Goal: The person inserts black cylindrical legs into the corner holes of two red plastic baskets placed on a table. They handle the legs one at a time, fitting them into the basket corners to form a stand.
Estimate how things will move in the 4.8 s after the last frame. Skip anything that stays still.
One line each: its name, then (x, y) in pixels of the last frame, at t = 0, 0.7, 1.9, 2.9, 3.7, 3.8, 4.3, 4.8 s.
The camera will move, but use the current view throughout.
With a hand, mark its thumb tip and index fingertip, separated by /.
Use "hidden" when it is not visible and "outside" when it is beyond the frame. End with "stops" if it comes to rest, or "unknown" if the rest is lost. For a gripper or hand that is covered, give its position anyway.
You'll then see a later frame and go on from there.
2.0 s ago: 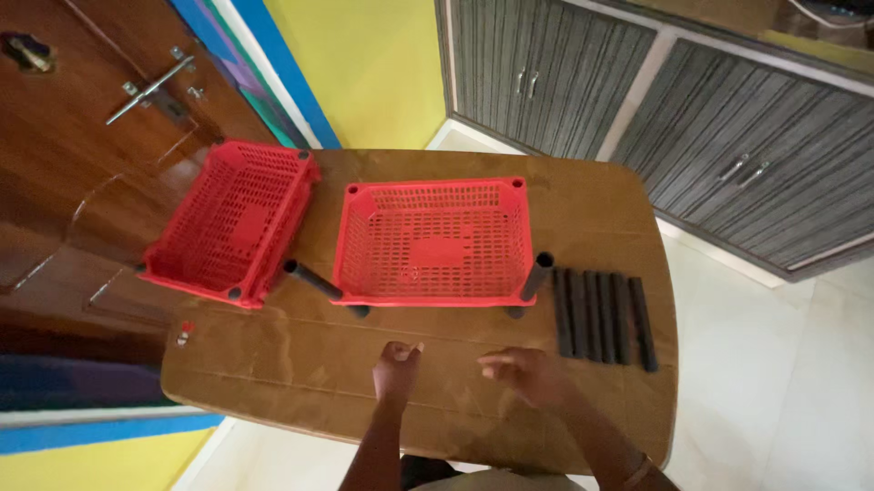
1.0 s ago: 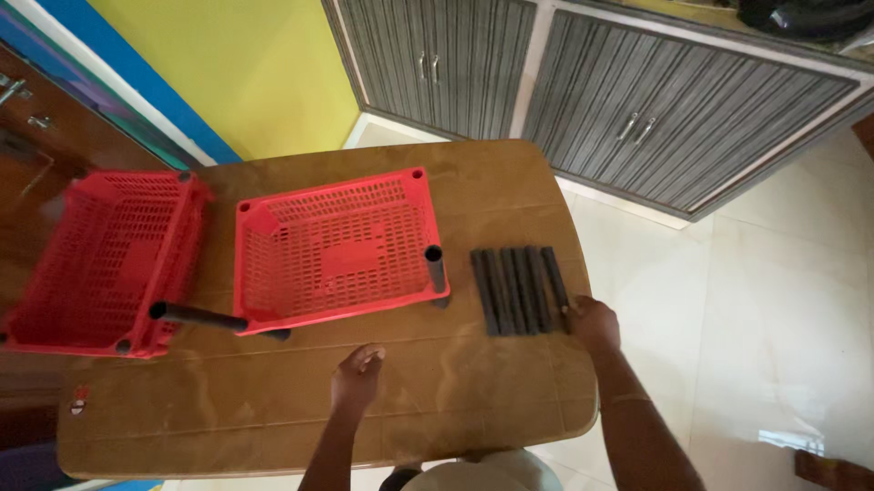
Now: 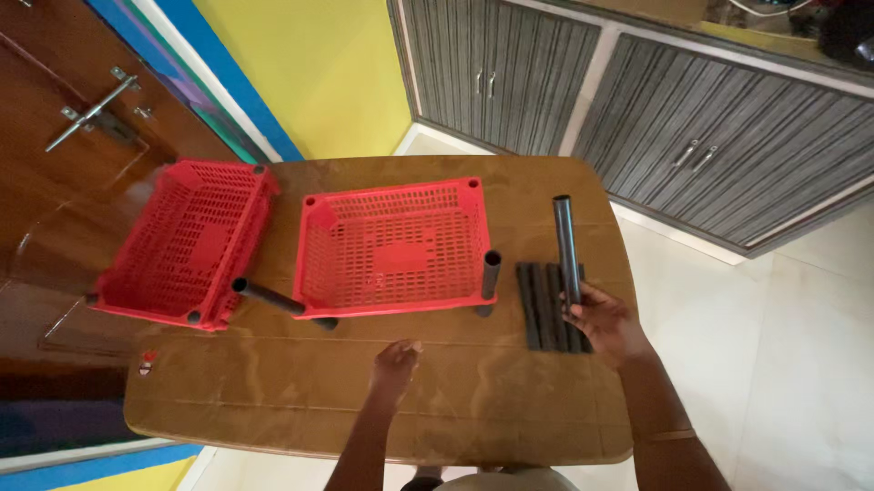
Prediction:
black cylindrical leg: (568, 254) (594, 240) (551, 186) (516, 151) (497, 148) (496, 147) (486, 146) (485, 146)
left hand: (416, 349)/(417, 343) (437, 337)/(436, 330) (431, 242)/(430, 232) (475, 192)/(471, 174) (480, 192)/(472, 176) stops
right hand: (573, 307)/(566, 285) (562, 283)/(557, 273) (523, 226)/(533, 220) (490, 176)/(494, 168) (482, 178)/(483, 167) (484, 179)/(486, 171) stops

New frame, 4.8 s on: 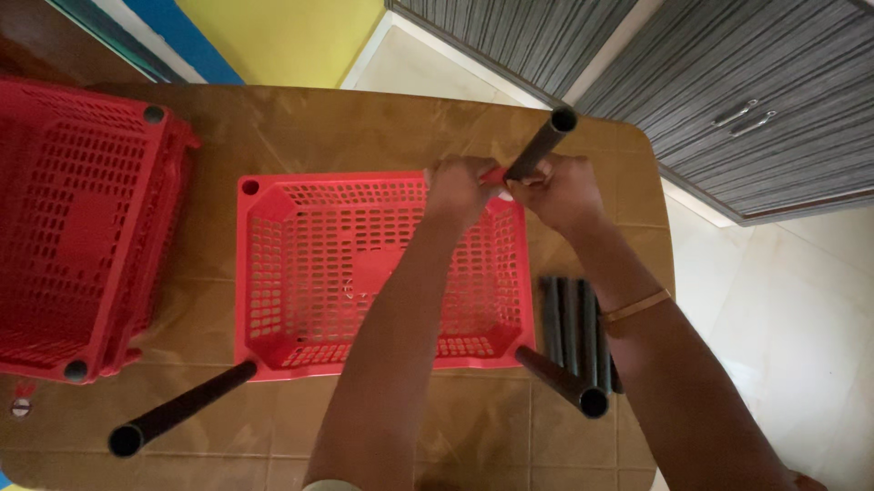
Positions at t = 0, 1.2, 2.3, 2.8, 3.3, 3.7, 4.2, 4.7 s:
black cylindrical leg: (184, 406) (184, 406) (206, 356) (209, 358) (194, 375) (192, 380) (186, 390) (186, 385)
left hand: (505, 192)/(499, 179) (442, 239)/(434, 227) (258, 342)/(261, 341) (265, 346)/(256, 347) (257, 358)/(248, 365) (258, 362)/(249, 359) (253, 373)/(249, 373) (256, 369)/(239, 382)
right hand: (510, 185)/(517, 177) (531, 208)/(552, 182) (500, 355)/(508, 351) (511, 341)/(518, 345) (512, 342)/(515, 354) (514, 345)/(523, 333) (525, 343)/(517, 333) (506, 363)/(498, 350)

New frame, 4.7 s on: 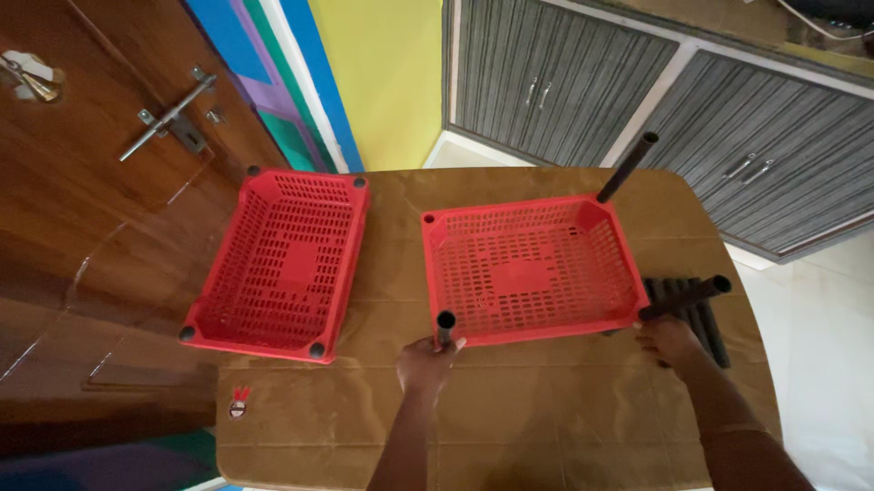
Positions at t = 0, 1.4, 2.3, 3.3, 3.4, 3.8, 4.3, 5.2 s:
left hand: (461, 341)/(444, 357) (455, 332)/(442, 347) (457, 342)/(443, 339) (460, 344)/(445, 329) (458, 342)/(443, 326) (452, 339)/(446, 335) (459, 341)/(446, 321) (458, 340)/(444, 330)
right hand: (630, 340)/(619, 334) (632, 314)/(643, 323) (622, 321)/(637, 306) (606, 337)/(628, 330) (549, 351)/(568, 332) (431, 328)/(427, 299) (442, 314)/(439, 302) (427, 320)/(427, 308)

